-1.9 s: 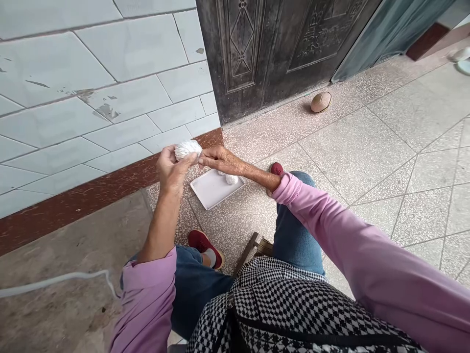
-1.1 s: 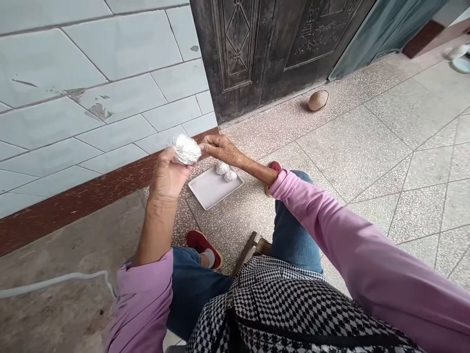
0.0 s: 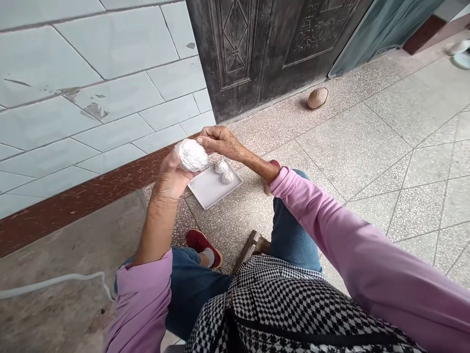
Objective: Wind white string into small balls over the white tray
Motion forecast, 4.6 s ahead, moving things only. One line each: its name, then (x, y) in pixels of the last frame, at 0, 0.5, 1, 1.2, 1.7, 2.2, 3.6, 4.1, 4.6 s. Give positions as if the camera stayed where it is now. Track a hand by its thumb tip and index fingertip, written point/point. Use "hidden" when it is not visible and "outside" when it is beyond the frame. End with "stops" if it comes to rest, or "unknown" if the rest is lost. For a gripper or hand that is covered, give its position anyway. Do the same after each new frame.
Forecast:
large white string ball: (192, 155) (142, 144) (197, 159) (206, 165) (179, 149) (176, 151) (166, 148) (177, 145) (164, 146)
left hand: (182, 149)/(191, 146) (139, 143)/(133, 143) (204, 159)/(197, 150) (210, 162)/(206, 154) (180, 152)/(173, 143) (182, 153)/(162, 146) (163, 149)/(156, 151) (174, 141)/(168, 143) (164, 146)/(150, 150)
right hand: (183, 138)/(205, 145) (185, 163)/(196, 168) (183, 142)/(207, 148) (184, 140)/(210, 145) (186, 147)/(200, 152) (190, 171)/(200, 177) (200, 165)/(206, 170) unknown

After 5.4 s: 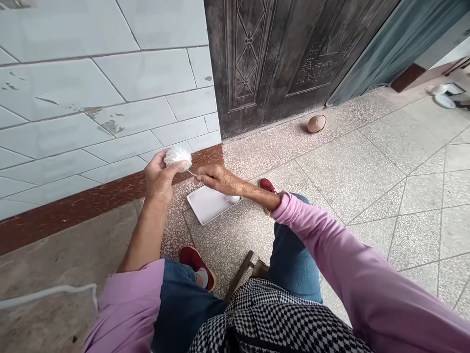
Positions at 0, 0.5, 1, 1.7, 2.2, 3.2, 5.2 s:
large white string ball: (178, 159) (206, 182) (193, 167) (188, 167) (183, 164) (185, 163) (182, 170)
left hand: (186, 157)/(173, 152) (209, 178)/(205, 179) (190, 169)/(186, 159) (201, 175)/(186, 160) (180, 170)/(177, 157) (188, 172)/(175, 157) (179, 163)/(177, 165)
right hand: (192, 177)/(197, 185) (196, 163)/(205, 169) (197, 157)/(202, 164) (189, 165)/(199, 171) unknown

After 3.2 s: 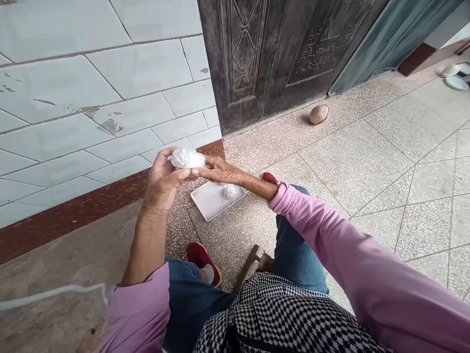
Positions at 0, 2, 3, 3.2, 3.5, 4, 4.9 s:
large white string ball: (187, 159) (184, 166) (206, 180) (186, 168) (184, 168) (203, 181) (190, 167)
left hand: (190, 168)/(176, 154) (180, 159)/(179, 162) (205, 173)/(207, 167) (180, 158)/(188, 160) (177, 152)/(182, 162) (209, 172)/(203, 176) (182, 156)/(187, 158)
right hand: (182, 174)/(185, 169) (200, 165)/(206, 174) (190, 162)/(207, 162) (195, 164)/(202, 169) (202, 171)/(208, 177) (187, 161)/(210, 166) (199, 161)/(202, 164)

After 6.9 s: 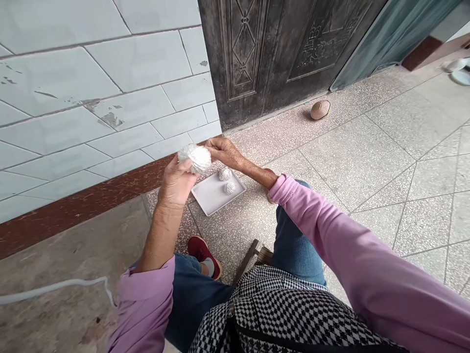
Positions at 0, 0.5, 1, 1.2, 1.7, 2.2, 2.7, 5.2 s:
large white string ball: (195, 159) (181, 156) (207, 166) (208, 166) (180, 155) (198, 164) (201, 163) (191, 159)
small white string ball: (230, 187) (227, 192) (224, 197) (223, 198) (226, 197) (237, 184) (233, 184) (233, 184)
left hand: (194, 158)/(189, 152) (188, 154)/(171, 148) (210, 166)/(200, 154) (208, 169)/(200, 154) (183, 156)/(171, 153) (208, 168)/(195, 156) (197, 165)/(194, 156) (203, 162)/(186, 153)
right hand: (194, 146)/(209, 153) (192, 175)/(202, 180) (192, 145)/(212, 152) (191, 146)/(211, 151) (193, 170)/(202, 176) (189, 149)/(209, 158) (189, 145)/(209, 153) unknown

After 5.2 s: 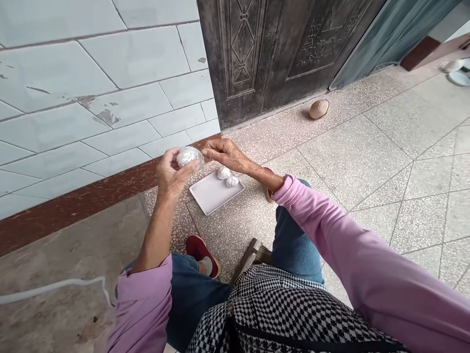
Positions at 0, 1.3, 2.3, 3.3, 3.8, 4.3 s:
large white string ball: (189, 158) (192, 159) (182, 154) (186, 156) (197, 160) (209, 166)
left hand: (202, 160)/(184, 151) (203, 163)/(189, 151) (190, 156)/(169, 144) (188, 151)/(182, 151) (209, 161)/(197, 155) (217, 168)/(209, 160)

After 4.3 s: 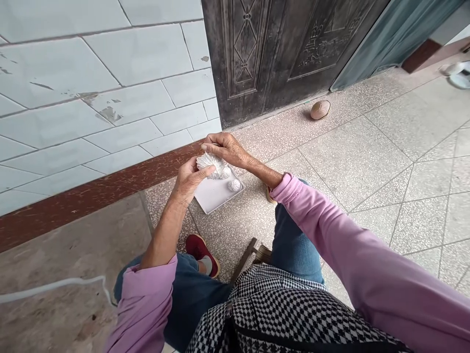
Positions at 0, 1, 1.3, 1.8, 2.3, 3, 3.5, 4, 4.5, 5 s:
large white string ball: (210, 165) (185, 154) (186, 153) (211, 167) (193, 156) (179, 153) (213, 166) (217, 164) (221, 158) (186, 148)
left hand: (218, 167)/(210, 159) (186, 150)/(179, 152) (196, 152)/(180, 148) (213, 165)/(210, 158) (191, 154)/(188, 147) (185, 149)/(171, 146) (213, 159)/(210, 157) (218, 159)/(213, 152) (222, 152)/(218, 151) (192, 146)/(180, 145)
right hand: (191, 144)/(210, 153) (196, 168)/(201, 175) (191, 165)/(200, 174) (192, 139)/(214, 150) unknown

